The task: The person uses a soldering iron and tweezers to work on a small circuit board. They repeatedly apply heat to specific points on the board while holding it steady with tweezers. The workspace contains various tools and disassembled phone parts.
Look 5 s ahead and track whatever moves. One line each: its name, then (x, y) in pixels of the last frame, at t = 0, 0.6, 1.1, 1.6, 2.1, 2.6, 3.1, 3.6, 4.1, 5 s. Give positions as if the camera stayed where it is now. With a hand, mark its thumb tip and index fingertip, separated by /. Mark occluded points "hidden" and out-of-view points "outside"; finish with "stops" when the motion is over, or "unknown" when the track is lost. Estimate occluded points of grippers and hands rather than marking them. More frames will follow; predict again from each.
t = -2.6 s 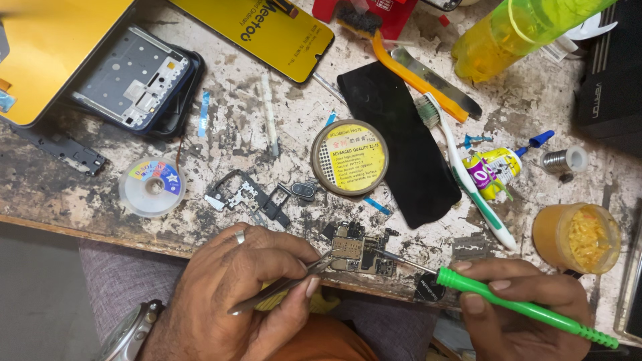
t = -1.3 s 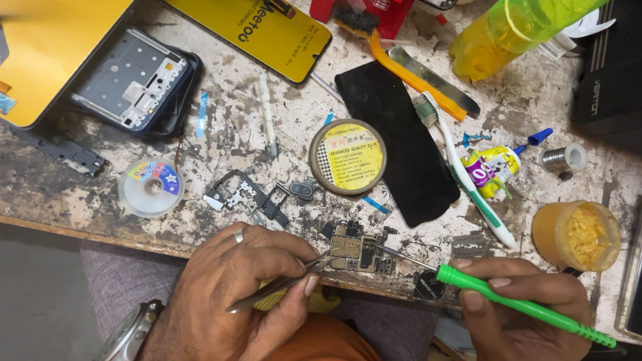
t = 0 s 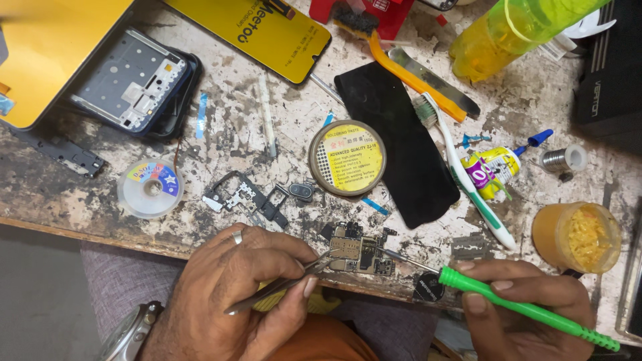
green-handled soldering iron: (496, 295) (494, 294) (490, 293) (491, 293) (490, 294) (490, 291) (489, 294) (488, 284) (503, 277) (507, 308)
metal tweezers: (276, 287) (276, 286) (275, 285) (276, 286) (276, 286) (276, 287) (275, 288) (276, 289) (283, 285) (335, 309)
left hand: (310, 282)/(288, 271) (310, 283)/(288, 269) (308, 282)/(287, 268) (308, 284)/(287, 267) (309, 283)/(287, 269) (310, 283)/(288, 269) (309, 283)/(286, 272) (308, 282)/(287, 269) (312, 280)/(295, 265) (348, 297)/(357, 284)
right hand: (472, 284)/(510, 282) (468, 285)/(504, 281) (468, 284)/(501, 282) (468, 284)/(502, 280) (467, 285)/(503, 281) (467, 284)/(502, 279) (466, 285)/(501, 279) (471, 279)/(496, 274) (484, 274)/(513, 274) (503, 302)/(530, 307)

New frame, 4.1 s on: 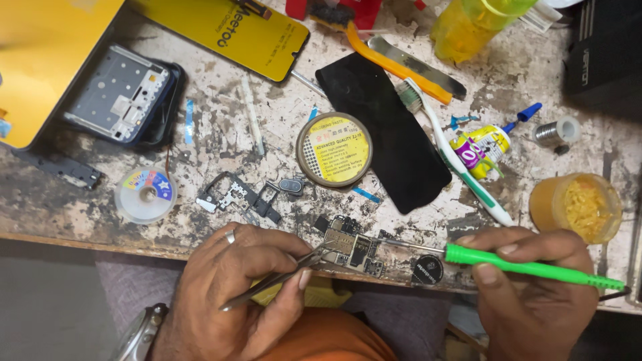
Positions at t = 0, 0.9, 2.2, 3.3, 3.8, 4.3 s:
green-handled soldering iron: (500, 262) (509, 293) (472, 295) (467, 290) (463, 295) (462, 294)
metal tweezers: (271, 281) (323, 302) (314, 294) (310, 294) stops
left hand: (302, 274)/(280, 261) (338, 289)/(341, 276) (335, 286)/(332, 268) (333, 282)/(328, 270) stops
right hand: (481, 261)/(509, 258) (505, 288)/(533, 291) (460, 288)/(497, 278) (449, 284)/(482, 275) (443, 289)/(476, 277) (444, 286)/(476, 274)

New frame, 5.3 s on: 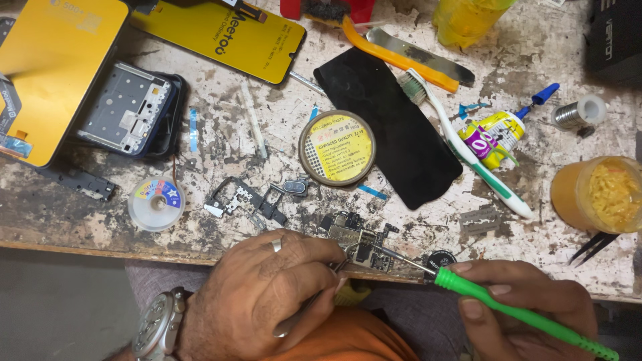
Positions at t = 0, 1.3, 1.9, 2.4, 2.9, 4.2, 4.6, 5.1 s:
green-handled soldering iron: (490, 299) (487, 300) (483, 304) (486, 303) (487, 303) (483, 306) stops
metal tweezers: (312, 300) (304, 303) (299, 312) (296, 314) (297, 316) (294, 309) (292, 310) (288, 308)
small phone circuit board: (358, 246) (356, 248) (347, 252) (343, 253) (345, 252) (346, 253) (344, 256) (339, 256)
left hand: (337, 289)/(327, 276) (331, 296)/(320, 284) (324, 306)/(313, 289) (324, 309)/(311, 290) (323, 307)/(312, 290) (325, 301)/(308, 282) (320, 302)/(303, 286) (320, 301)/(297, 282)
right hand: (469, 289)/(503, 278) (464, 291)/(500, 280) (470, 296)/(509, 288) (472, 297)/(506, 286) (471, 298)/(505, 287) (466, 299)/(504, 290) (468, 298)/(508, 291) (464, 300)/(501, 292)

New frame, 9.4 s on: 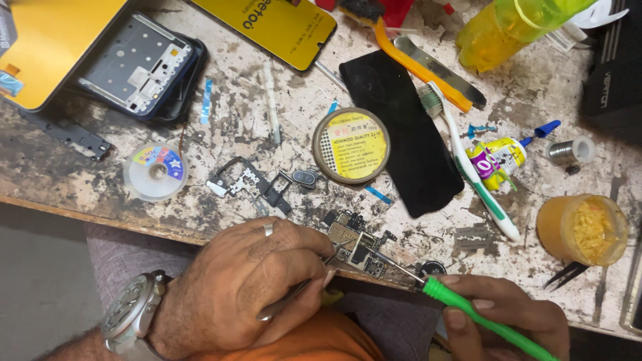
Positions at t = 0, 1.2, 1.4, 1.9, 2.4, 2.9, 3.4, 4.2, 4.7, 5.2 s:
green-handled soldering iron: (466, 309) (467, 307) (466, 307) (464, 307) (464, 307) (484, 310) (486, 308) (475, 256) (512, 295) (476, 330)
metal tweezers: (296, 290) (298, 289) (298, 289) (296, 289) (298, 288) (300, 283) (310, 287) (301, 305) (297, 307) (329, 279)
left hand: (324, 288)/(315, 267) (325, 285)/(318, 265) (325, 285)/(318, 266) (323, 284)/(319, 265) (324, 284)/(318, 266) (326, 282)/(319, 263) (334, 286)/(332, 265) (328, 299)/(315, 290) (332, 299)/(313, 288) (334, 299)/(312, 289)
right hand: (453, 299)/(491, 294) (455, 299)/(489, 295) (454, 301)/(490, 294) (451, 302)/(487, 293) (447, 300)/(484, 290) (474, 305)/(511, 297) (474, 304)/(514, 301) (486, 267)/(497, 247) (504, 292)/(528, 280) (476, 345)/(482, 315)

